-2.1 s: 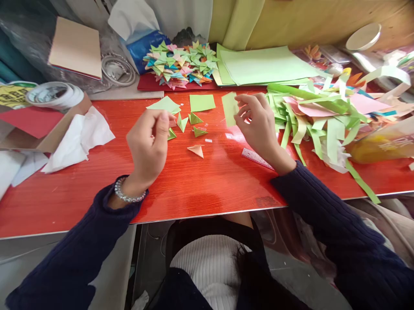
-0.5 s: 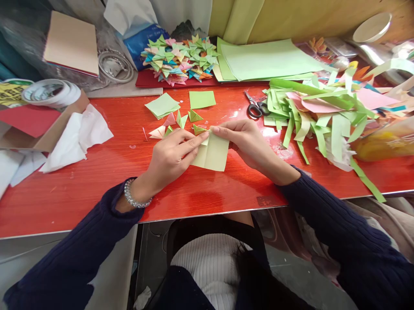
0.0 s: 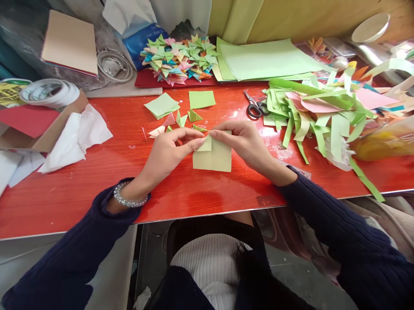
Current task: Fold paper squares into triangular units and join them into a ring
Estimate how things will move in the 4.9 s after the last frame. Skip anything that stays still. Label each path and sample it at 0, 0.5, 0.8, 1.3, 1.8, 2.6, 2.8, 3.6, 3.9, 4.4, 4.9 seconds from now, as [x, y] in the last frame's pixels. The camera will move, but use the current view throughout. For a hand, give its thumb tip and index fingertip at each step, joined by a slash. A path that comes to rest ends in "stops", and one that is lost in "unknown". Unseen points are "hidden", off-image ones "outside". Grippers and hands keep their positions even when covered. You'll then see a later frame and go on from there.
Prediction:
pale green origami paper: [212, 153] [211, 155] [211, 156] [210, 151] [204, 153] [205, 159] [206, 160] [209, 174] [209, 160] [213, 134] [211, 141]
left hand: [206, 139]/[207, 138] [210, 142]/[200, 157] [212, 144]/[196, 157] [208, 141]/[203, 149] [201, 139]/[196, 146] [204, 146]/[198, 156] [203, 147]/[198, 157] [209, 149]/[204, 156] [201, 136]/[197, 145] [204, 138]/[199, 146] [207, 139]/[199, 145]
right hand: [210, 132]/[209, 142] [206, 135]/[207, 143] [207, 135]/[208, 144] [205, 138]/[203, 131] [207, 143]/[199, 132] [205, 146]/[202, 153] [202, 153]/[215, 158] [198, 164]/[214, 166] [201, 153]/[218, 156] [218, 120]/[207, 125] [206, 140]/[206, 143]

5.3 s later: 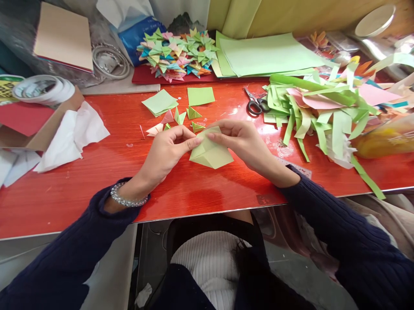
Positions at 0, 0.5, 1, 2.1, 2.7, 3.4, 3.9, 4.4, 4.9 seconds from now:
pale green origami paper: [211, 150] [207, 150] [208, 157] [206, 161] [211, 123] [206, 133] [206, 142] [210, 142] [206, 145]
left hand: [203, 139]/[198, 145] [201, 137]/[198, 140] [206, 145]/[201, 148] [206, 143]/[200, 151] [203, 135]/[197, 137] [203, 134]/[197, 142] [201, 136]/[199, 133] [197, 130]/[199, 128] [202, 136]/[199, 133]
right hand: [206, 135]/[204, 139] [207, 140]/[202, 140] [205, 150]/[205, 153] [199, 157]/[211, 159] [207, 127]/[202, 134] [201, 144]/[200, 143] [206, 133]/[203, 133] [215, 130]/[204, 128] [211, 128]/[197, 127]

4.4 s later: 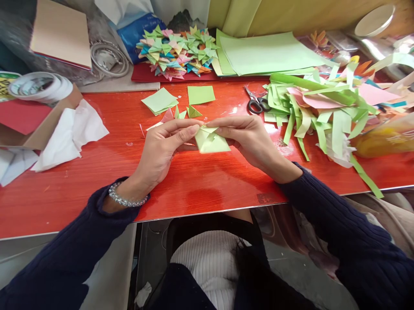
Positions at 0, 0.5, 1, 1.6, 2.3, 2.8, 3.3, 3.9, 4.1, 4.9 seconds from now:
pale green origami paper: [211, 140] [207, 143] [207, 148] [207, 152] [211, 153] [207, 137] [203, 133] [206, 138] [205, 137] [200, 148]
left hand: [198, 128]/[200, 126] [203, 135]/[200, 132] [204, 136]/[204, 137] [204, 141]/[204, 140] [210, 142]/[204, 143] [203, 126]/[200, 126] [200, 135]/[197, 136] [202, 138]/[205, 130] [193, 133]/[203, 130] [202, 139]/[204, 136]
right hand: [216, 129]/[205, 126] [212, 126]/[198, 125] [206, 133]/[206, 143] [206, 136]/[204, 144] [206, 132]/[214, 142] [207, 132]/[211, 140] [211, 133]/[201, 132] [209, 134]/[208, 133] [215, 132]/[205, 129] [201, 141]/[203, 145]

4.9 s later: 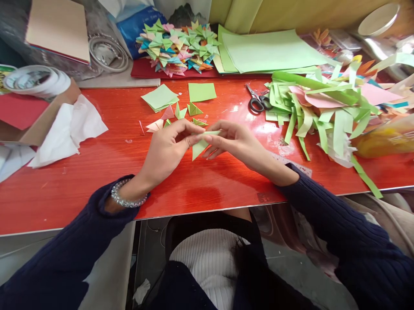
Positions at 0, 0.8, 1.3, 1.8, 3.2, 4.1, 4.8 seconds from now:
pale green origami paper: [201, 146] [204, 133] [205, 132] [206, 133] [203, 136] [202, 141] [204, 133]
left hand: [203, 137]/[205, 134] [201, 137]/[203, 124] [198, 134]/[204, 119] [193, 135]/[206, 129] [202, 135]/[197, 127] [214, 148]/[205, 156] [204, 135]/[203, 136]
right hand: [202, 138]/[204, 143] [210, 131]/[207, 125] [214, 128]/[210, 124] [214, 129]/[211, 126] [207, 129]/[209, 141] [204, 137]/[213, 152] [201, 138]/[207, 150]

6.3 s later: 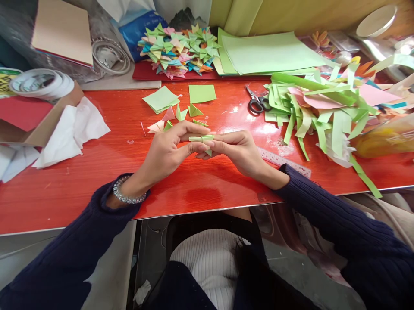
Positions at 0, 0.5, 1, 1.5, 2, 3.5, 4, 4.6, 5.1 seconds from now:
pale green origami paper: [203, 141] [201, 134] [200, 141] [198, 138] [176, 118] [176, 131] [183, 131] stops
left hand: [210, 143]/[206, 132] [204, 134]/[203, 134] [207, 142]/[200, 149] [210, 142]/[202, 143] [189, 120]/[185, 104] [185, 136]/[190, 123] [191, 137]/[193, 134] stops
right hand: [208, 144]/[197, 148] [202, 145]/[199, 147] [198, 153]/[201, 162] [196, 153]/[206, 161] [200, 128]/[198, 123] [203, 131]/[197, 127] [199, 132]/[198, 123] [202, 132]/[197, 129] [202, 130]/[199, 115]

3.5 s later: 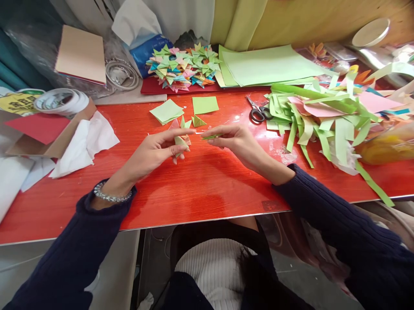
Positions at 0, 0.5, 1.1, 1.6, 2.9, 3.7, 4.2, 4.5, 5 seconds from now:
pale green origami paper: [182, 142] [188, 142] stops
green folded triangular unit: [210, 137] [206, 141] [210, 140] [210, 138] [212, 143] [212, 153] [212, 153] [212, 147] [212, 145]
left hand: [190, 147]/[194, 134] [196, 148]/[197, 145] [195, 150]/[194, 146] [195, 150]/[196, 146] [193, 151]/[198, 144] stops
right hand: [207, 142]/[201, 138] [204, 143]/[202, 135] [206, 143]/[202, 140] [207, 142]/[203, 128] [209, 147]/[201, 146] [215, 152]/[200, 151] [215, 151]/[200, 151] [210, 149]/[203, 146] [209, 149]/[204, 144]

